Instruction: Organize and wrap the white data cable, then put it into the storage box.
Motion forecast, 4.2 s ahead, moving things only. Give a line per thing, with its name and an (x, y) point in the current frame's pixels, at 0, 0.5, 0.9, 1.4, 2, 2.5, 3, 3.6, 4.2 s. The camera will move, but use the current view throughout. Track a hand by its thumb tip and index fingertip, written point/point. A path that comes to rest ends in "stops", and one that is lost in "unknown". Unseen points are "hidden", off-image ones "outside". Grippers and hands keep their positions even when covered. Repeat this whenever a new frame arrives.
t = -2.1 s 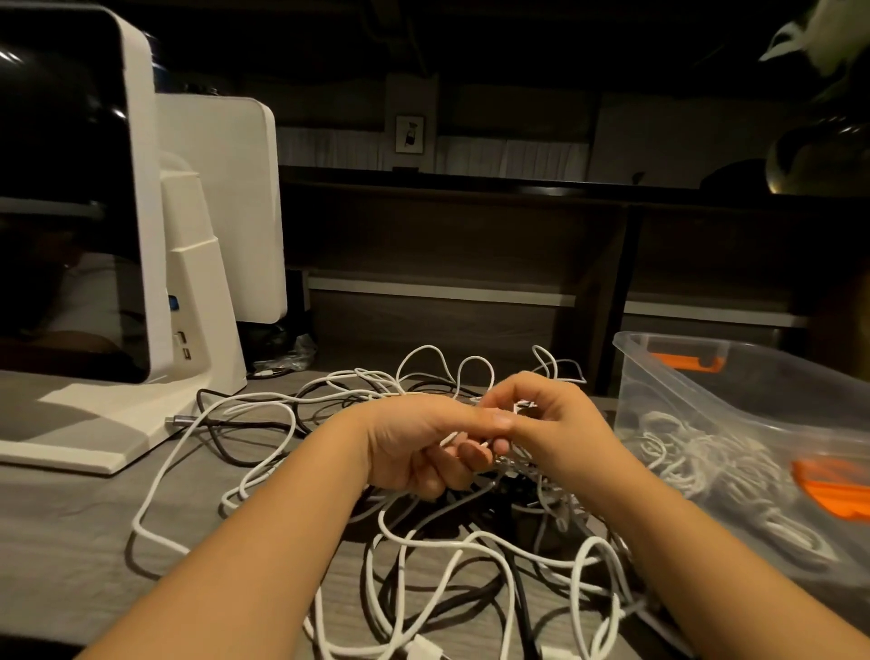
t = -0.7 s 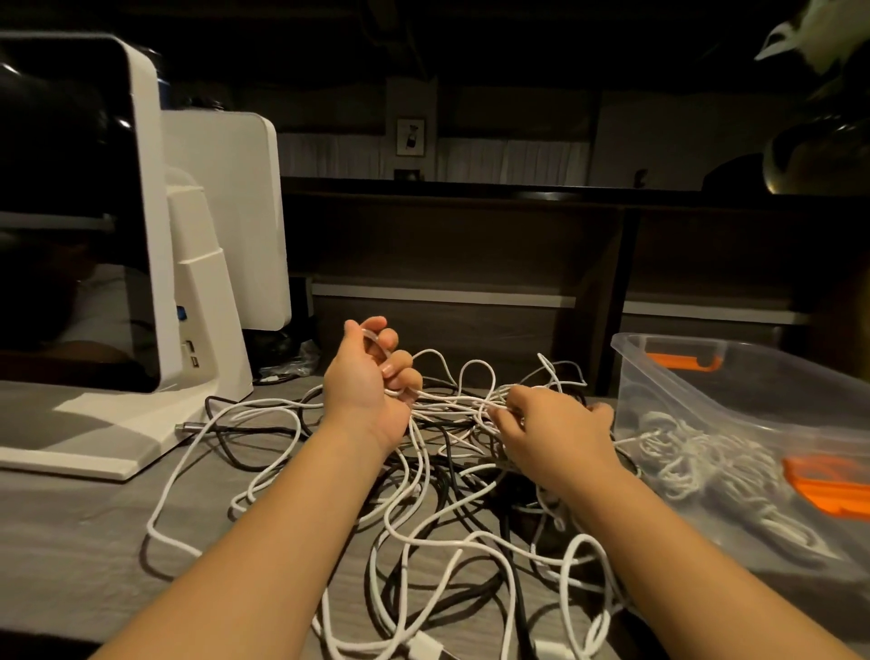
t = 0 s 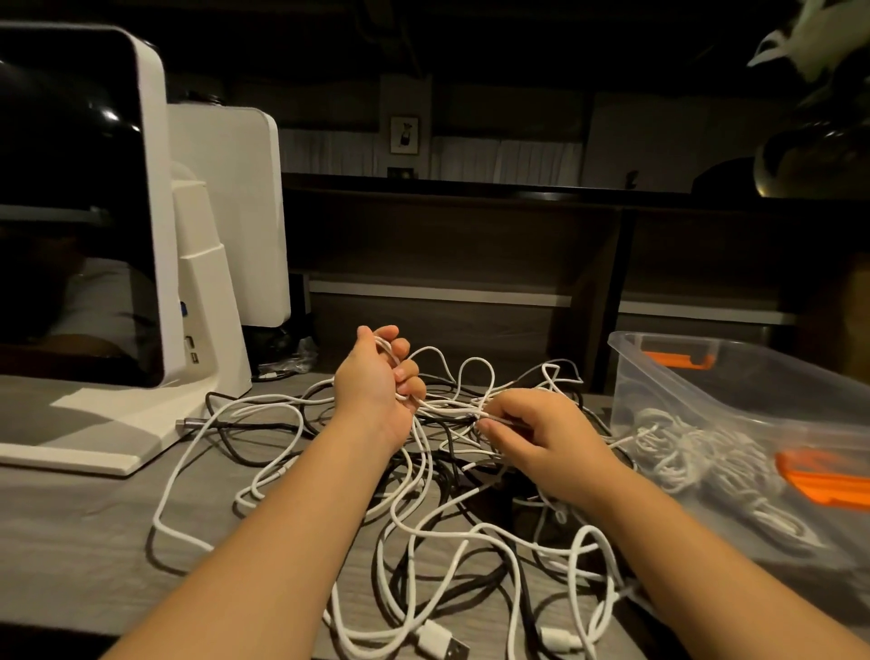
white data cable: (405, 384) (414, 383) (418, 385) (408, 387) (465, 408) (501, 425) (489, 405) (484, 373) (441, 372)
left hand: (365, 330)/(400, 331) (380, 329)/(415, 335) (383, 331)/(420, 338) (363, 329)/(396, 337) (474, 352)/(487, 402) (523, 391)/(521, 435) (524, 396)/(514, 432) (475, 352)/(496, 385) (405, 323)/(440, 322)
right hand: (475, 422)/(483, 438) (487, 417)/(472, 415) (483, 424)/(475, 425) (470, 442)/(462, 451) (461, 421)/(455, 418) (496, 419)/(486, 407) (511, 368)/(489, 403) (502, 387)/(488, 398) (466, 433)/(447, 435)

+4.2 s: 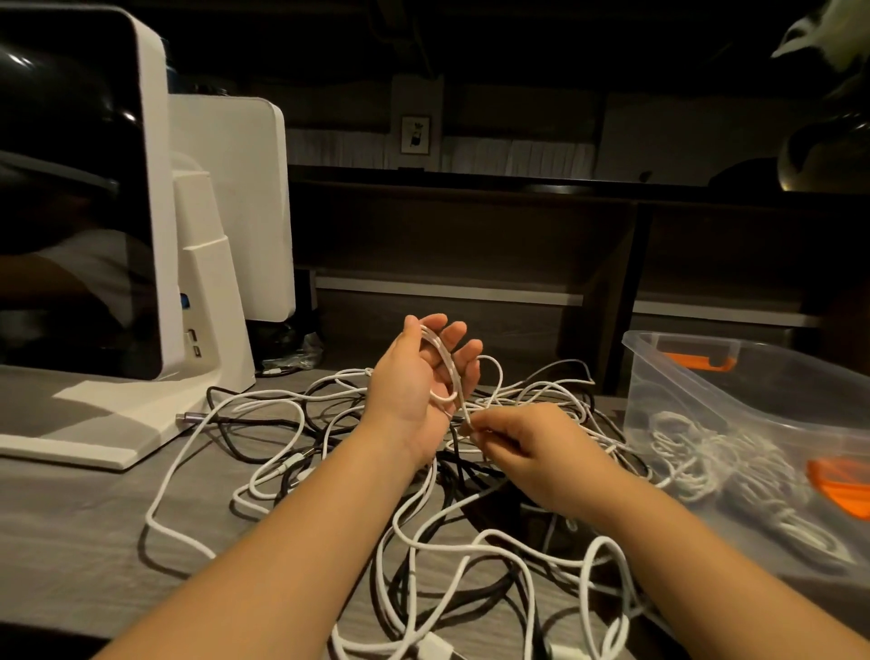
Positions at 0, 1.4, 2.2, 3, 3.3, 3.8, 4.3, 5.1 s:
white data cable: (447, 370) (469, 388) (487, 439) (487, 378) (466, 370) (427, 365) (422, 364) (427, 371)
left hand: (410, 318)/(447, 318) (464, 333)/(492, 376) (537, 402)/(539, 434) (483, 350)/(503, 374) (447, 332)/(477, 345) (384, 310)/(416, 317) (378, 314)/(408, 317) (387, 313)/(417, 312)
right hand: (472, 434)/(453, 436) (467, 439)/(452, 437) (504, 409)/(496, 402) (523, 373)/(536, 406) (499, 389)/(493, 421) (525, 397)/(532, 417) (456, 448)/(438, 405) (472, 418)/(463, 445)

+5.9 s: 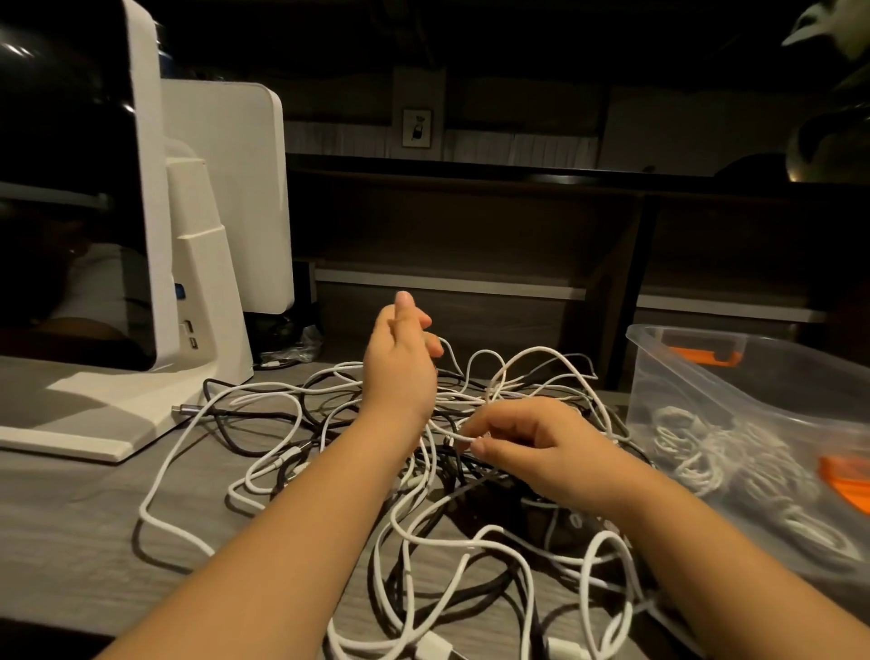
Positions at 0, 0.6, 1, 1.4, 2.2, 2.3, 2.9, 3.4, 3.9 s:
white data cable: (440, 430) (490, 436) (472, 440) (486, 415) (470, 378) (466, 376) (414, 356) (405, 347) (466, 422)
left hand: (397, 292)/(432, 322) (528, 352)/(533, 428) (546, 407)/(521, 430) (518, 365)/(524, 410) (443, 316)/(479, 327) (441, 314)/(473, 323) (384, 300)/(410, 301) (388, 308)/(411, 314) (493, 355)/(509, 417)
right hand: (463, 437)/(448, 446) (497, 400)/(494, 395) (486, 391)/(503, 402) (523, 358)/(513, 406) (483, 390)/(487, 439) (476, 394)/(483, 442) (503, 385)/(496, 392) (468, 469)/(440, 455) (475, 407)/(489, 391)

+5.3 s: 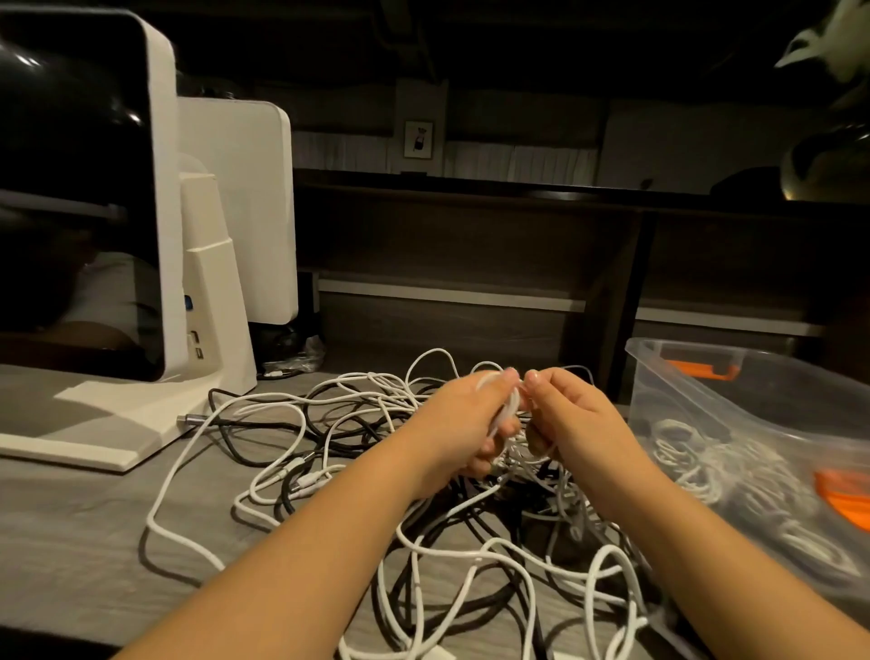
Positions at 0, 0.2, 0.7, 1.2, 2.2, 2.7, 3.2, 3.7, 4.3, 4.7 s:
white data cable: (503, 408) (491, 382) (462, 367) (413, 361) (444, 375) (471, 436) (502, 435) (498, 405) (423, 362) (406, 355)
left hand: (514, 366)/(530, 404) (489, 347)/(510, 373) (437, 326)/(465, 350) (375, 312)/(410, 318) (430, 334)/(457, 348) (516, 358)/(521, 445) (549, 452)/(530, 474) (509, 365)/(527, 396) (380, 313)/(420, 316) (363, 310)/(392, 305)
right hand: (523, 373)/(513, 405) (529, 372)/(531, 401) (471, 429)/(459, 451) (497, 393)/(519, 427) (458, 456)/(440, 452) (485, 414)/(497, 412) (502, 389)/(508, 419) (526, 378)/(515, 415) (474, 430)/(476, 461) (478, 428)/(462, 435)

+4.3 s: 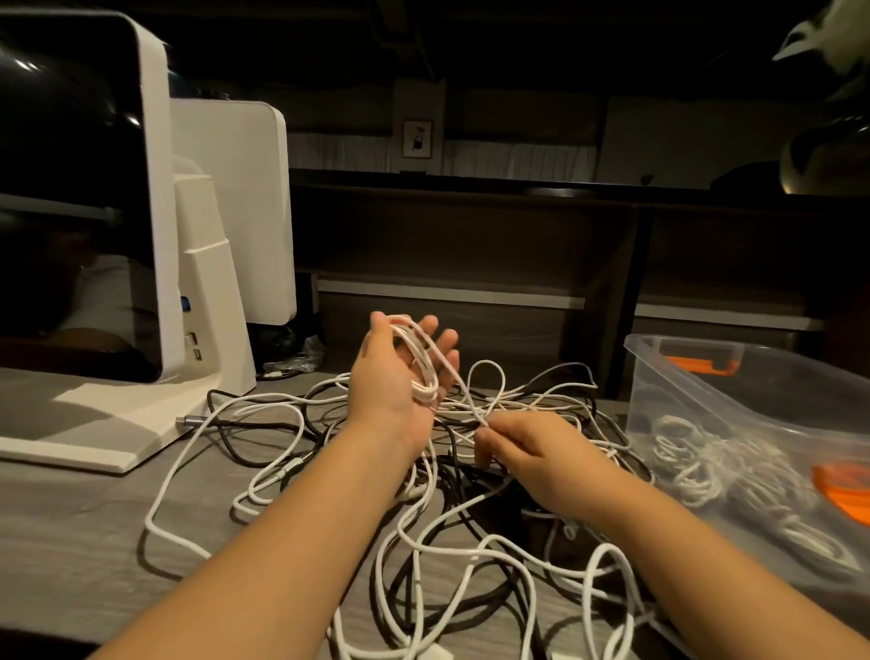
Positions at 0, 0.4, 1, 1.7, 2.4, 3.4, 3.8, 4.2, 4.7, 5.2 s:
white data cable: (420, 361) (403, 354) (416, 338) (462, 455) (482, 428) (466, 366) (507, 414) (526, 423) (475, 374) (467, 383)
left hand: (377, 312)/(417, 315) (360, 309)/(389, 303) (390, 299)/(423, 325) (536, 396)/(527, 455) (535, 432)/(519, 451) (457, 335)/(488, 367) (510, 397)/(513, 435) (515, 428)/(537, 440) (468, 358)/(490, 378) (458, 366)/(464, 391)
right hand: (472, 428)/(475, 459) (477, 426)/(460, 433) (458, 456)/(447, 464) (482, 421)/(476, 446) (487, 390)/(484, 422) (512, 406)/(496, 403) (516, 390)/(496, 380) (510, 388)/(528, 409) (482, 419)/(481, 440) (485, 432)/(481, 449)

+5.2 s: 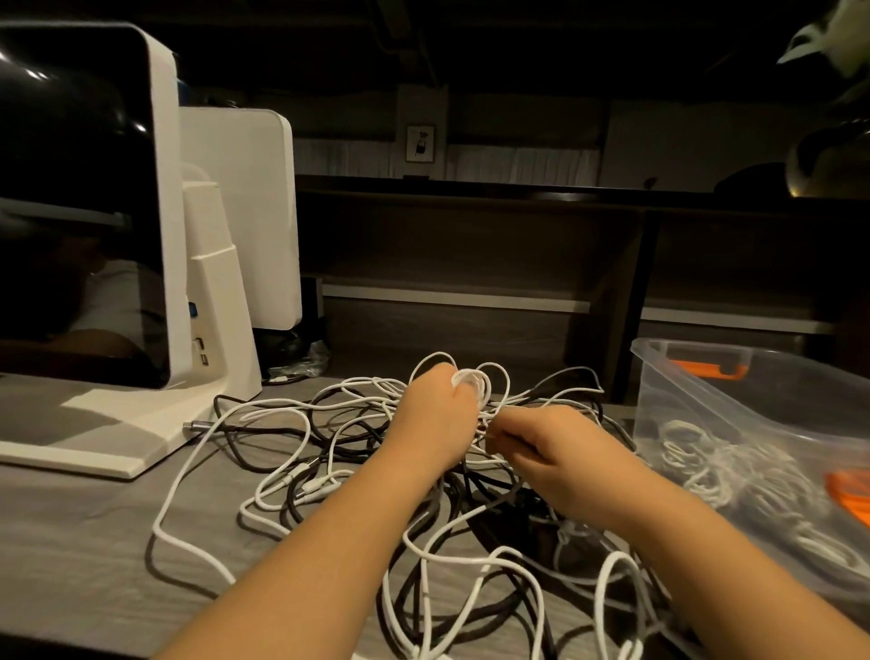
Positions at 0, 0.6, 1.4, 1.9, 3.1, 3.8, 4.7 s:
white data cable: (473, 388) (515, 424) (520, 404) (486, 381) (524, 447) (495, 386) (534, 397)
left hand: (464, 371)/(470, 396) (514, 389)/(519, 425) (517, 389)/(524, 380) (470, 370)/(486, 392) (532, 479)/(543, 360) (501, 357)/(495, 391) (540, 384)/(542, 393)
right hand: (492, 438)/(487, 455) (516, 395)/(523, 397) (526, 397)/(525, 408) (490, 415)/(492, 442) (508, 402)/(517, 425) (496, 394)/(501, 425) (514, 398)/(510, 393)

